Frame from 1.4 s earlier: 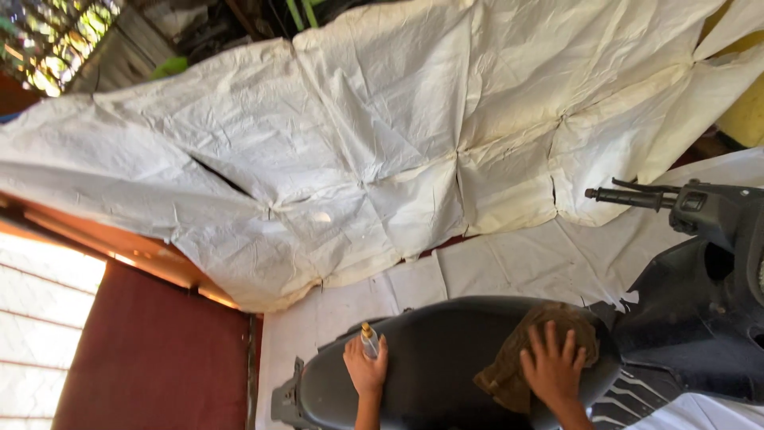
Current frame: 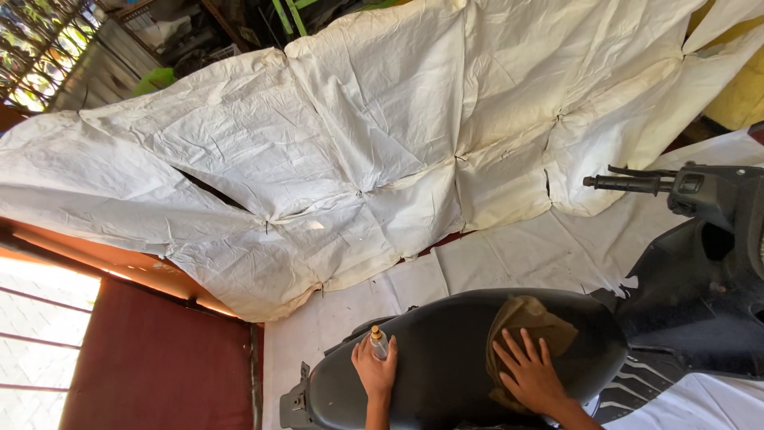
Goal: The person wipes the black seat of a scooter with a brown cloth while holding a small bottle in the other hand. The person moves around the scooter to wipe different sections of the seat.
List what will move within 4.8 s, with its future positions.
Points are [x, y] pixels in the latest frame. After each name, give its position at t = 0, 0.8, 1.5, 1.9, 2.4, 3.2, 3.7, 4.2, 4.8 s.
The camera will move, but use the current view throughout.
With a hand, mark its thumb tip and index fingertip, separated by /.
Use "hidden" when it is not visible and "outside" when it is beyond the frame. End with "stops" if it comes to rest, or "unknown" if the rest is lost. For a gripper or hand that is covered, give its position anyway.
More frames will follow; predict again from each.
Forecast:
brown cloth: [529, 343] [550, 336] [525, 341] [523, 342] [523, 338] [506, 335] [497, 327] [482, 334] [493, 342]
small clear spray bottle with gold cap: [378, 343] [378, 338] [376, 341] [375, 342] [376, 343] [356, 341] stops
left hand: [394, 340]/[380, 336] [393, 335]/[379, 331] [390, 337]/[376, 333] [390, 339]/[376, 335] [391, 339]/[378, 336] [377, 340]/[375, 339] stops
right hand: [500, 376]/[495, 342] [507, 349]/[514, 317] [517, 325]/[528, 301] [517, 327]/[532, 300] [508, 331]/[527, 305] [492, 323]/[499, 300] [473, 328]/[478, 301] [463, 357]/[453, 327] [490, 370]/[476, 340]

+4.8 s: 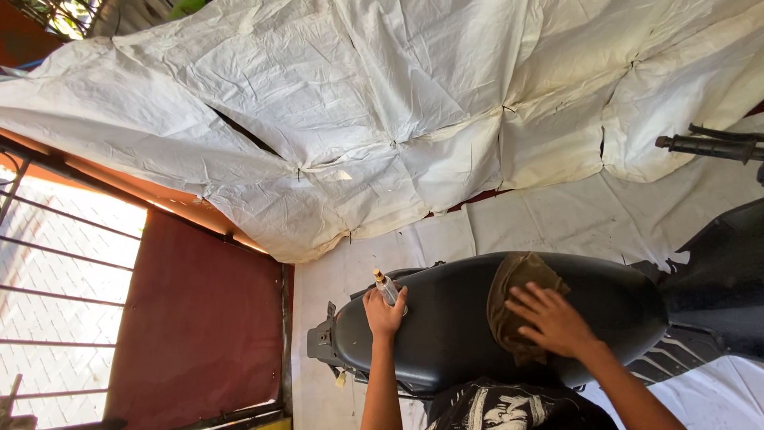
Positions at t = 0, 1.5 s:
brown cloth: [524, 303] [567, 303]
right hand: [517, 330]/[506, 300] [555, 299]/[566, 276]

